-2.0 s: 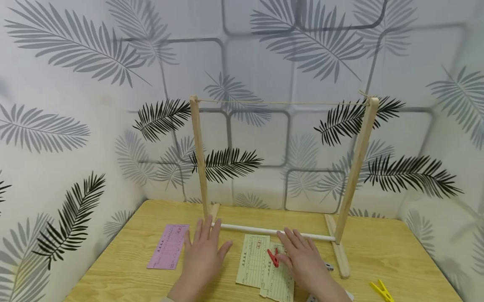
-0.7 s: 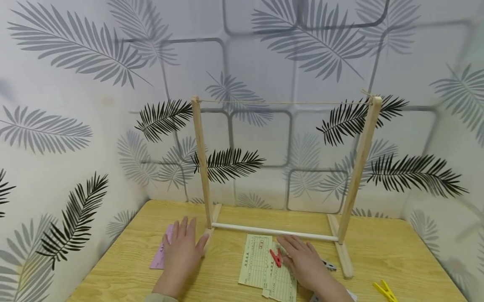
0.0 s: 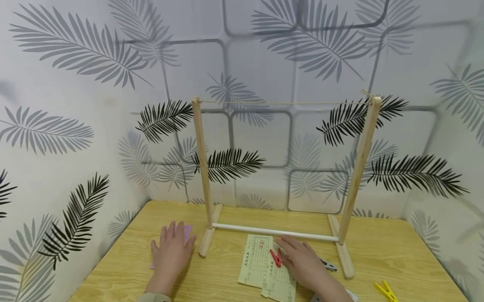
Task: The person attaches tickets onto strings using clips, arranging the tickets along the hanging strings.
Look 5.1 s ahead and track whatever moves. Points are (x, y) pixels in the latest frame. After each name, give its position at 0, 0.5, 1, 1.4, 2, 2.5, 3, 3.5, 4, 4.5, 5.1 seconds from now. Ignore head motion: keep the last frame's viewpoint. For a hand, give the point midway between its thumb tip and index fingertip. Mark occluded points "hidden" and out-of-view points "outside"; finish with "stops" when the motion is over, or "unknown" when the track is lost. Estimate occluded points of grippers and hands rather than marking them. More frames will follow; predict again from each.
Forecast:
pink paper ticket: (172, 243) (177, 239) (176, 240) (177, 239) (177, 240) (177, 241) (178, 242) (176, 242) (176, 240) (175, 231) (172, 223)
red clothespin: (276, 258) (276, 258) (277, 260) (276, 263) (275, 263) (274, 262) (274, 262) (274, 262) (272, 260) (271, 249) (276, 242)
left hand: (194, 223) (186, 226) (184, 234) (185, 234) (184, 235) (182, 236) (182, 234) (181, 235) (176, 231) (174, 224) (174, 216)
right hand: (277, 242) (277, 246) (278, 250) (279, 252) (276, 244) (273, 248) (274, 250) (274, 249) (274, 251) (274, 242) (280, 233)

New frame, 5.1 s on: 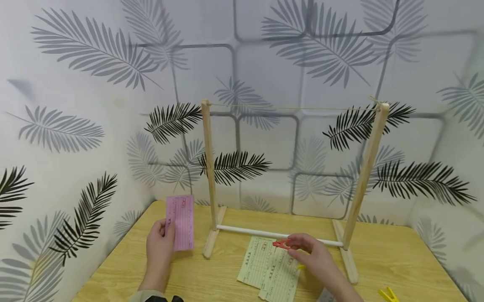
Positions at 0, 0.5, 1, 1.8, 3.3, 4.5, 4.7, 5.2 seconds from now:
pink paper ticket: (180, 222) (183, 212) (194, 207) (223, 191) (235, 164) (236, 153) (236, 151) (236, 147)
red clothespin: (281, 245) (280, 240) (282, 219) (287, 169) (263, 94) (237, 97) (234, 100) (234, 102)
left hand: (180, 216) (182, 207) (193, 202) (218, 187) (227, 162) (226, 149) stops
right hand: (284, 236) (284, 231) (287, 212) (292, 166) (268, 96) (241, 94) (237, 96) (236, 95)

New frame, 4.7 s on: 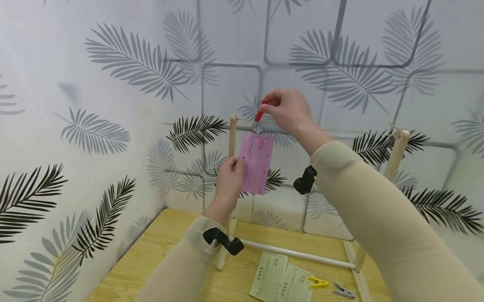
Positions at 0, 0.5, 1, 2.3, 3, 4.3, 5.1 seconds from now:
pink paper ticket: (256, 163) (256, 159) (256, 158) (255, 157) (253, 157) (251, 154) (251, 154)
red clothespin: (259, 113) (259, 115) (259, 119) (257, 124) stops
left hand: (247, 160) (246, 158) (246, 157) (244, 155) (242, 158) (237, 180) (250, 208)
right hand: (262, 110) (260, 109) (258, 113) (255, 118) (260, 117) (288, 139) (305, 195)

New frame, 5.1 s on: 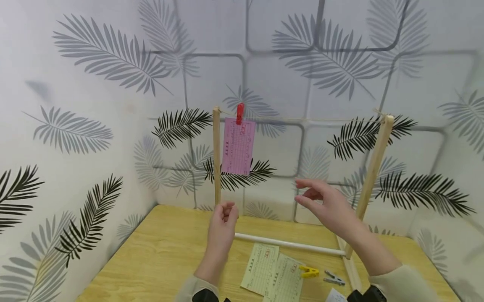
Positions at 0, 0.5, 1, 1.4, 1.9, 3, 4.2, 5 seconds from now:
left hand: (238, 202) (245, 215) (251, 225) (254, 231) (258, 239) (260, 249) stops
right hand: (292, 187) (299, 212) (305, 231) (307, 239) (308, 249) (306, 258) (305, 263) (309, 265)

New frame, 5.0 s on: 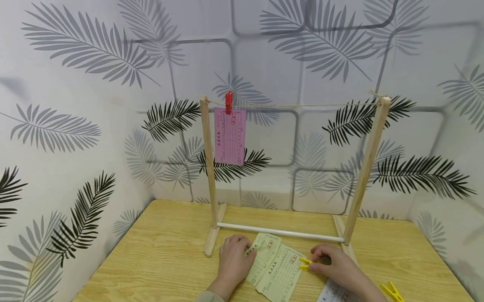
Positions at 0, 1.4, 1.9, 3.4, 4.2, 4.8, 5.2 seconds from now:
pale green paper ticket: (262, 259) (257, 247) (257, 246) (257, 245) (257, 233) (258, 213) (259, 197)
yellow clothespin: (306, 264) (307, 271) (307, 275) (303, 247) (314, 230) (314, 193) (317, 156)
left hand: (255, 242) (252, 233) (252, 233) (251, 232) (251, 223) (251, 206) (250, 193)
right hand: (307, 254) (302, 251) (302, 257) (304, 237) (312, 220) (313, 183) (316, 151)

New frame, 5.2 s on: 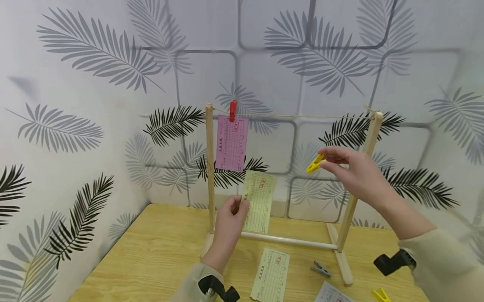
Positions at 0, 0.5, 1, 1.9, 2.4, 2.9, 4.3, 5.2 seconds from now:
pale green paper ticket: (258, 202) (260, 186) (261, 175) (265, 163) (265, 158) (265, 157) stops
yellow clothespin: (315, 164) (301, 132) (283, 114) (274, 104) (271, 108) (270, 113) (267, 119) (267, 120)
left hand: (250, 198) (252, 183) (253, 174) (255, 163) (256, 159) (256, 158) stops
right hand: (314, 159) (299, 130) (281, 111) (273, 100) (270, 102) (268, 106) (265, 113) (265, 114)

